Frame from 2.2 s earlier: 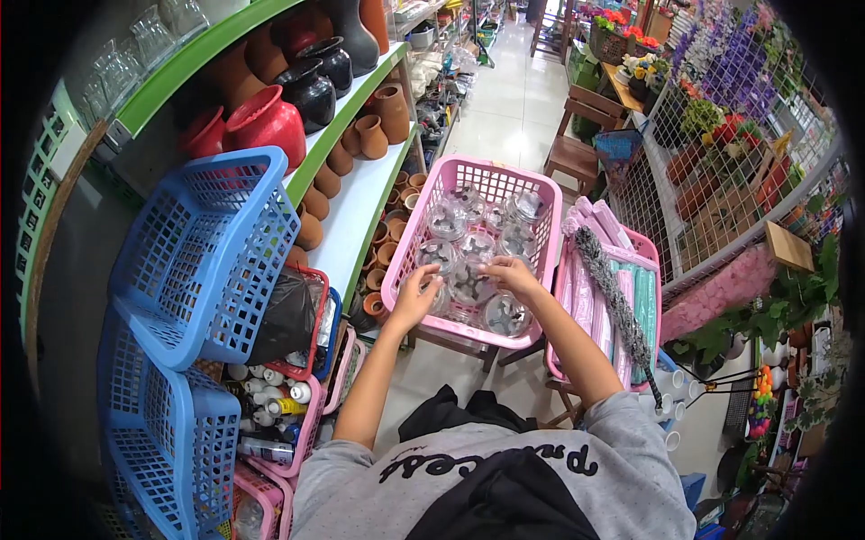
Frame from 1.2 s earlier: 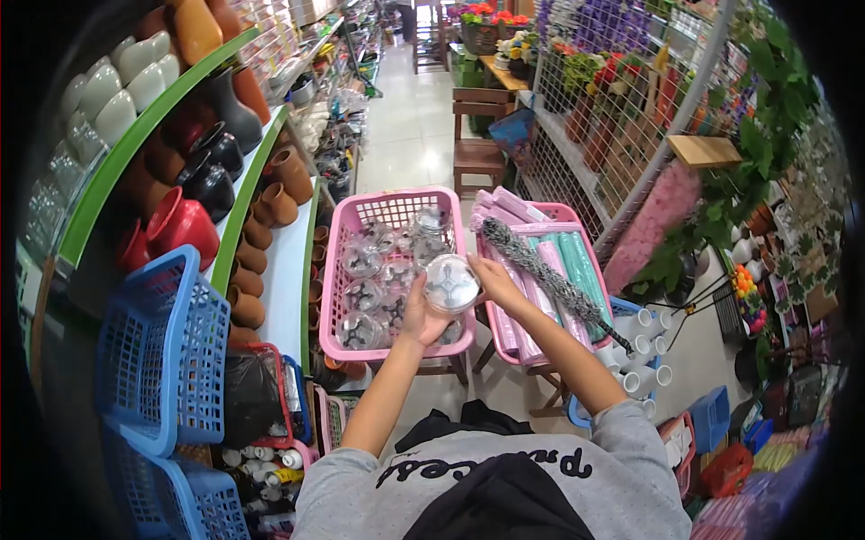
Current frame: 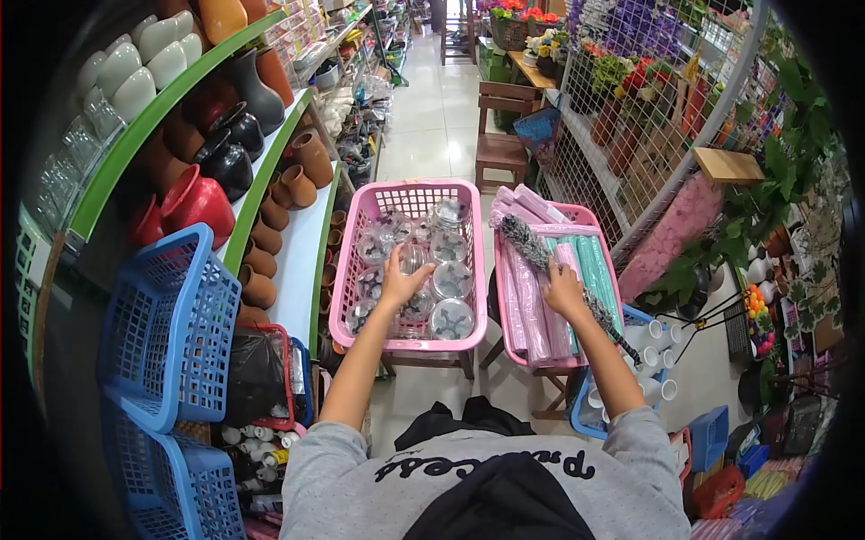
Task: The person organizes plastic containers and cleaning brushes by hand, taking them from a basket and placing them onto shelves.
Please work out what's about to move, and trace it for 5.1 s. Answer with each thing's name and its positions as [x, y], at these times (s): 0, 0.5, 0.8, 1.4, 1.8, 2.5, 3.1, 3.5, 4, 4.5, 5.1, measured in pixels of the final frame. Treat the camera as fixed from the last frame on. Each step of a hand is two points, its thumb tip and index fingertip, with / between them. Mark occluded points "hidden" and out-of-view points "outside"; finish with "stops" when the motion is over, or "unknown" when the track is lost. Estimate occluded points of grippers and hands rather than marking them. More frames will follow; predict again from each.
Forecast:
clear round plastic container with black insert: [412, 261] [430, 256] [432, 259] [409, 255] [397, 243] [402, 251] [410, 256] [406, 260] [402, 257] [398, 262] [395, 262]
gray fluffy duster: [561, 279] [543, 260] [489, 280] [504, 268] [465, 285] [460, 293] [480, 276] [472, 271] [477, 278] [457, 292] [457, 292]
left hand: [432, 268]/[398, 243] [403, 238]/[438, 237] [404, 236]/[439, 233] [380, 246]/[415, 237] [369, 234]/[405, 223] [370, 245]/[407, 234] [416, 265]/[412, 244] [420, 265]/[406, 247] [424, 272]/[408, 251] [411, 271]/[403, 261] [417, 271]/[399, 257]
right hand: [545, 289]/[552, 258] [534, 261]/[531, 232] [479, 287]/[465, 252] [489, 269]/[481, 249] [446, 278]/[431, 250] [445, 293]/[426, 262] [456, 261]/[451, 228] [448, 265]/[442, 234] [455, 273]/[451, 243] [438, 288]/[428, 255] [437, 288]/[427, 254]

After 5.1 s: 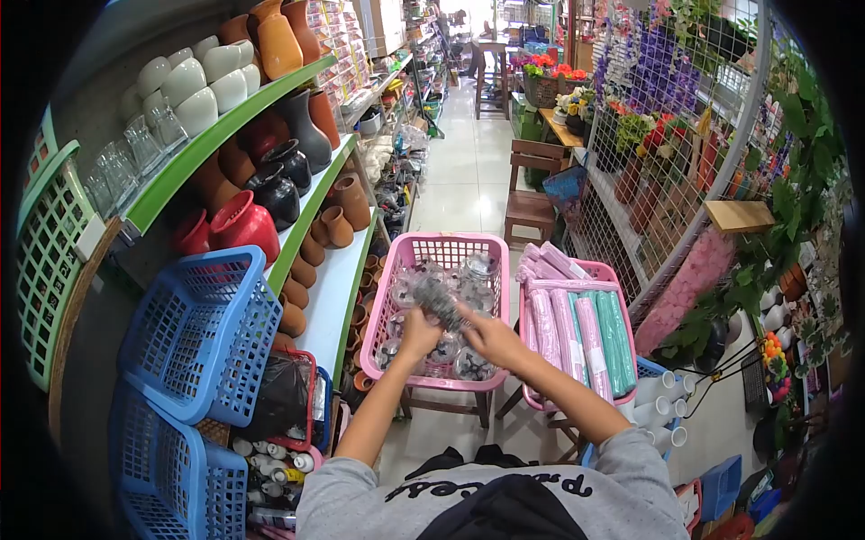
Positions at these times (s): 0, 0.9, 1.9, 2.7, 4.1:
gray fluffy duster: [484, 335] [510, 328] [498, 335] [490, 319] [519, 339]
left hand: [449, 314]/[433, 301] [433, 296]/[425, 277] [424, 300]/[447, 294] [416, 283]/[443, 284] [414, 297]/[445, 300]
right hand: [466, 330]/[460, 299] [489, 309]/[488, 284] [481, 329]/[477, 301] [475, 316]/[466, 293] [499, 333]/[494, 308]

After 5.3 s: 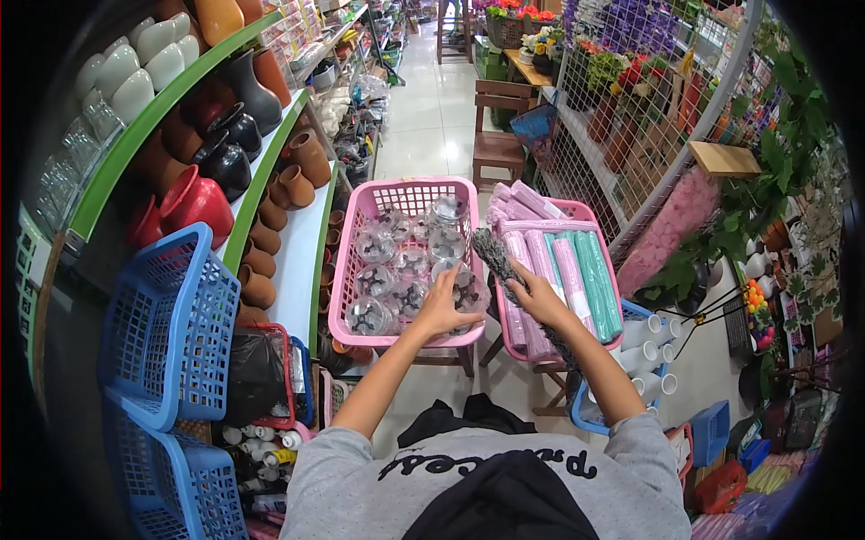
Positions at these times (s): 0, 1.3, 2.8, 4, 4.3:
gray fluffy duster: [534, 301] [503, 239] [488, 247] [471, 259] [460, 268]
clear round plastic container with black insert: [447, 211] [445, 196] [390, 229] [392, 234] [400, 245]
left hand: [481, 319]/[457, 262] [460, 214]/[430, 189] [417, 243]/[395, 213] [374, 235]/[397, 224] [393, 234]/[405, 223]
right hand: [510, 283]/[509, 258] [482, 216]/[486, 196] [464, 242]/[450, 205] [449, 248]/[439, 210] [440, 264]/[425, 225]

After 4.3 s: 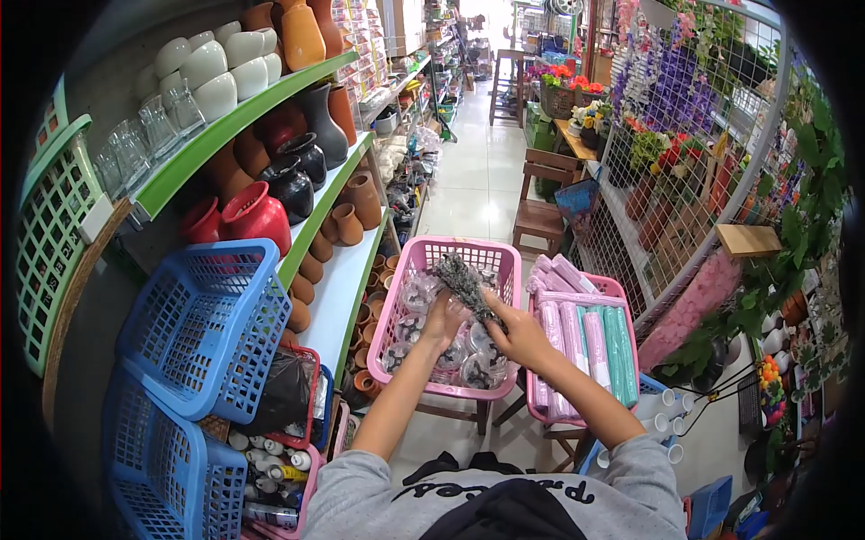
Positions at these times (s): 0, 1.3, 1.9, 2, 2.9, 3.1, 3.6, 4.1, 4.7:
gray fluffy duster: [507, 328] [522, 322] [507, 325] [501, 340] [539, 328] [547, 333] [583, 336] stops
clear round plastic container with black insert: [454, 300] [456, 308] [454, 302] [445, 295] [450, 284] [458, 294] [478, 301] [497, 305] [456, 318]
left hand: [447, 289]/[458, 281] [464, 326]/[482, 292] [433, 284]/[446, 269] [429, 281]/[442, 266] [428, 270]/[455, 262] [434, 276]/[460, 271] [481, 296]/[475, 285] [513, 327]/[496, 279] [473, 339]/[439, 296]
right hand: [489, 322]/[483, 286] [500, 310]/[496, 276] [493, 323]/[482, 291] [491, 338]/[477, 307] [510, 331]/[491, 304] [526, 329]/[513, 298] [562, 319]/[552, 293] [501, 303]/[504, 287] [493, 324]/[502, 299]

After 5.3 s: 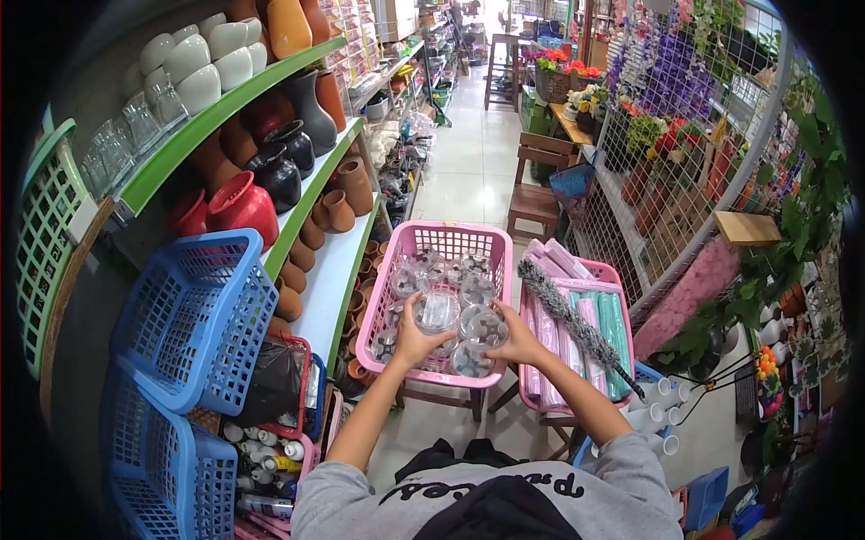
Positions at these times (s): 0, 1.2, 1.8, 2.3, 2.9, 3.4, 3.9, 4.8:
clear round plastic container with black insert: [482, 327] [442, 321] [372, 418] outside hidden hidden hidden hidden
clear round plastic container with black insert: [437, 312] [369, 362] [317, 498] outside hidden hidden hidden hidden
left hand: [452, 333]/[417, 294] [400, 384]/[345, 324] [362, 504]/[274, 470] unknown
right hand: [485, 356]/[492, 300] [436, 368]/[440, 276] [393, 475]/[343, 387] outside unknown

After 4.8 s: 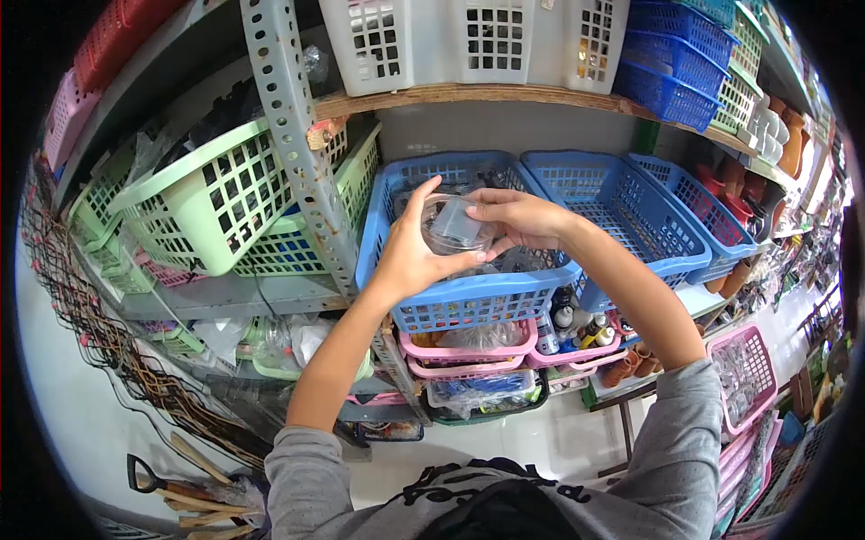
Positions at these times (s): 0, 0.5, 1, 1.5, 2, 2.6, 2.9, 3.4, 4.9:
clear round plastic container with black insert: [446, 244] [461, 234] [461, 234] [461, 234] [461, 234] hidden hidden hidden hidden
clear round plastic container with black insert: [456, 225] [480, 260] [473, 263] [471, 263] [489, 261] hidden hidden hidden hidden
clear round plastic container with black insert: [733, 412] [733, 412] [733, 412] [733, 412] [733, 412] [733, 412] [733, 412] [733, 412] [748, 396]
left hand: [476, 260]/[435, 178] [440, 251]/[435, 258] [442, 259]/[433, 261] [440, 257]/[429, 241] [550, 305]/[550, 288] [486, 459]/[487, 453] [503, 457]/[499, 457] [656, 416]/[656, 414] [746, 392]/[740, 391]
right hand: [468, 205]/[456, 210] [481, 256]/[462, 246] [470, 270]/[456, 248] [471, 262]/[464, 241] [579, 300]/[579, 267] outside/[549, 536] outside [627, 501]/[628, 500] [748, 404]/[756, 399]

